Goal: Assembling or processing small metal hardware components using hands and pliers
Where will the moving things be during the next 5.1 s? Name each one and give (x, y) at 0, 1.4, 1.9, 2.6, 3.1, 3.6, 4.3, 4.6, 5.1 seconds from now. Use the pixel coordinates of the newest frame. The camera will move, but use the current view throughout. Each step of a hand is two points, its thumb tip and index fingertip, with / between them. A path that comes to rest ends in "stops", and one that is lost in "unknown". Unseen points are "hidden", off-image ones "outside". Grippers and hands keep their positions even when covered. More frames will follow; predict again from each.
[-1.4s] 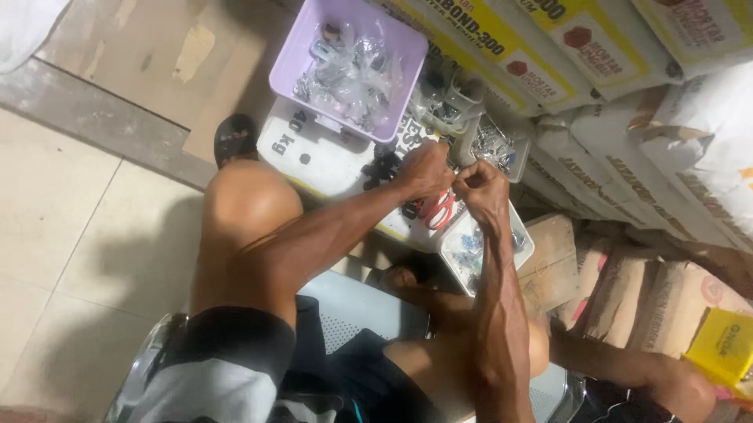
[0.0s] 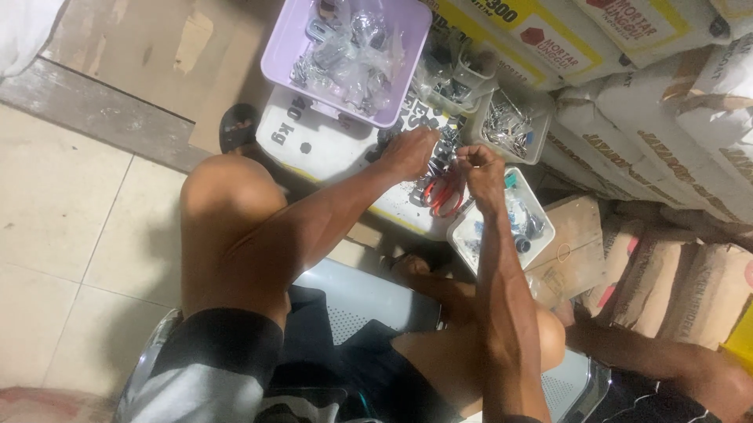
left hand: (422, 154)/(436, 144) (449, 149)/(444, 148) (443, 144)/(440, 142) (411, 152)/(409, 149) (432, 148)/(442, 142) (442, 144)/(438, 148) (453, 145)/(449, 150) (438, 151)/(432, 155) (419, 159)/(419, 157)
right hand: (457, 162)/(456, 152) (449, 152)/(458, 145) (444, 165)/(455, 156) (466, 168)/(467, 159) (464, 163)/(461, 163) (468, 152)/(466, 144) (453, 157)/(460, 153) (454, 165)/(458, 165) (441, 171)/(441, 168)

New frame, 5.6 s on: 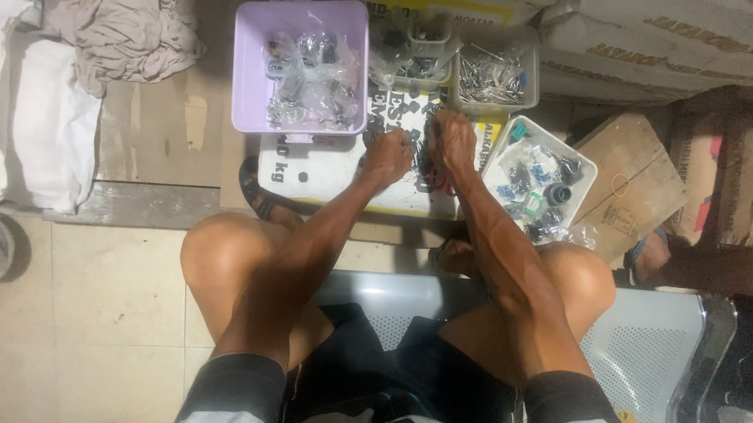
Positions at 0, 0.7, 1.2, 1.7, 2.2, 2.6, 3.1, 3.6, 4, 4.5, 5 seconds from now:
small metal nail: hidden hidden (436, 120) (430, 127) (422, 139) hidden hidden hidden hidden hidden hidden
left hand: (408, 153)/(409, 148) (410, 149)/(412, 146) (430, 128)/(441, 118) (416, 127)/(421, 136) (415, 135)/(415, 139) (398, 145)/(402, 149) (407, 152)/(407, 153) (408, 151)/(410, 151) (409, 149)/(409, 148) (423, 137)/(430, 134) (407, 143)/(410, 147)
right hand: (435, 135)/(437, 130) (423, 123)/(431, 112) (444, 113)/(445, 112) (433, 127)/(431, 124) (418, 150)/(426, 142) (424, 158)/(430, 154) (450, 138)/(451, 119) (449, 128)/(451, 123) (447, 139)/(446, 130) (443, 127)/(445, 122) (423, 144)/(422, 134)

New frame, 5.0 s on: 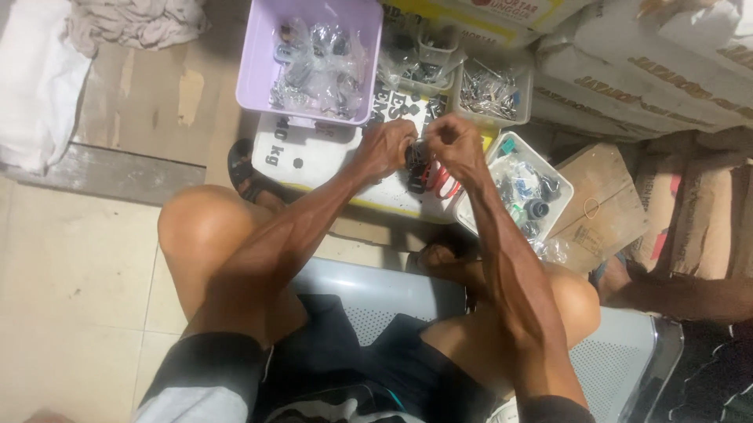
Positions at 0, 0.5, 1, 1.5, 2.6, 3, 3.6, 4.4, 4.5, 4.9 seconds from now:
small metal nail: hidden hidden hidden hidden (458, 124) (438, 111) (432, 112) hidden hidden hidden
left hand: (406, 141)/(408, 146) (420, 131)/(416, 135) (393, 145)/(392, 150) (397, 152)/(396, 151) (445, 125)/(444, 123) (430, 131)/(433, 132) (426, 113)/(430, 111) (394, 153)/(392, 150) (394, 150)/(395, 149) (398, 157)/(400, 149)
right hand: (423, 142)/(423, 132) (427, 141)/(431, 134) (424, 149)/(425, 148) (421, 131)/(422, 101) (472, 111)/(471, 108) (445, 111)/(447, 106) (432, 116)/(436, 105) (430, 151)/(437, 148) (417, 159)/(419, 153) (432, 148)/(433, 113)

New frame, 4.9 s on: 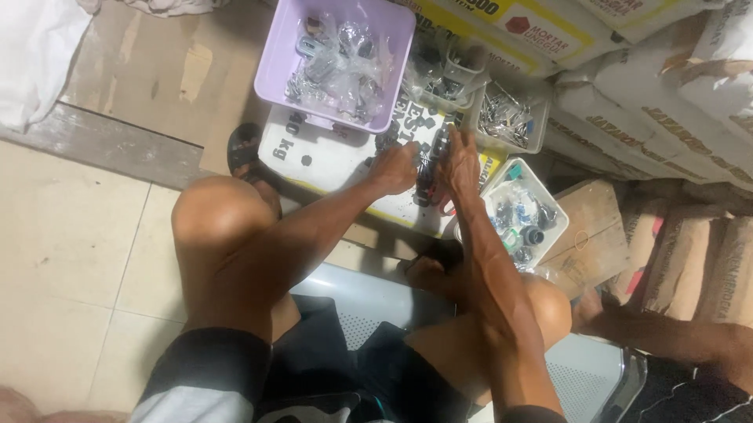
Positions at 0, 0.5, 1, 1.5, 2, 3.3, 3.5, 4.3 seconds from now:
small metal nail: hidden (446, 134) (437, 137) (435, 148) (444, 142) hidden hidden hidden
left hand: (411, 168)/(413, 160) (427, 148)/(431, 130) (423, 144)/(421, 151) (425, 153)/(421, 159) (431, 145)/(432, 150) (410, 161)/(411, 157) (412, 158)/(415, 154) (429, 142)/(418, 154)
right hand: (443, 162)/(450, 128) (451, 146)/(451, 133) (440, 137)/(441, 130) (438, 146)/(437, 153) (444, 153)/(450, 152) (452, 151)/(451, 148) (455, 149)/(457, 145) (457, 147)/(459, 136)

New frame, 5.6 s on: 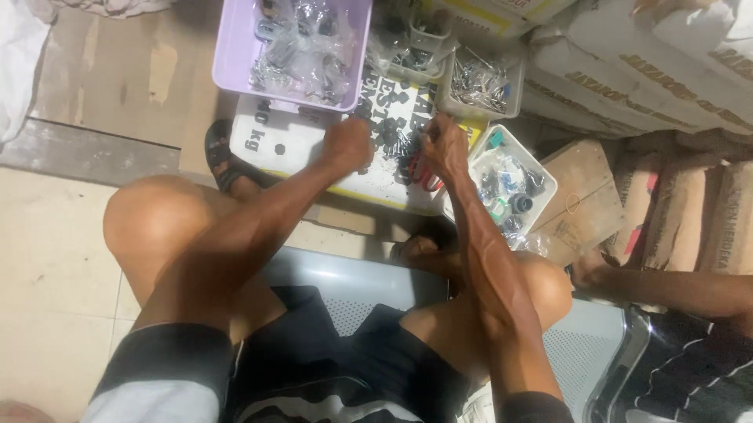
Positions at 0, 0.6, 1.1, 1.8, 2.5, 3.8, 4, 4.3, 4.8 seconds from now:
pile of black rubber washers: (378, 132) (378, 132) (370, 118) (376, 117) (367, 117) (390, 120) stops
left hand: (366, 149)/(360, 150) (375, 148)/(371, 153) (372, 167)/(367, 135) (382, 174)/(375, 134) (367, 157)/(367, 134) (373, 138)/(369, 146) (371, 140)/(371, 145) (377, 136)/(377, 137) (425, 97)/(423, 88)
right hand: (424, 139)/(427, 135) (423, 142)/(418, 133) (382, 126)/(370, 118) (385, 111)/(383, 100) (370, 115)/(366, 108) (396, 157)/(394, 161) (395, 159)/(391, 160) (408, 149)/(410, 146) (482, 119)/(478, 99)

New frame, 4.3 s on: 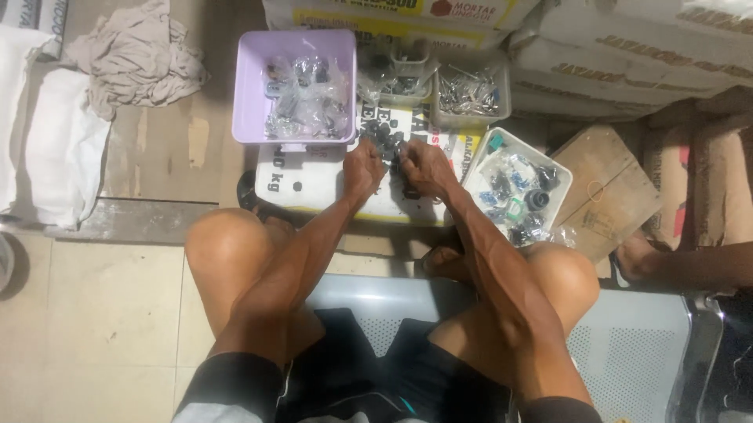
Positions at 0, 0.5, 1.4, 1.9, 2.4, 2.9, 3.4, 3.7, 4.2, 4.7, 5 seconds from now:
left hand: (374, 158)/(375, 159) (401, 112)/(399, 105) (415, 117)/(423, 111) (379, 166)/(380, 170) (386, 155)/(388, 158) (405, 132)/(408, 127) (388, 120)/(388, 111) (398, 124)/(402, 118) (393, 144)/(399, 140) (388, 164)/(388, 171) (388, 160)/(389, 169)
right hand: (403, 163)/(405, 161) (449, 119)/(442, 102) (425, 117)/(428, 116) (434, 157)/(432, 153) (411, 167)/(412, 162) (417, 119)/(413, 109) (407, 118)/(401, 118) (402, 125)/(403, 118) (413, 148)/(417, 142) (412, 174)/(422, 151) (413, 172)/(418, 164)

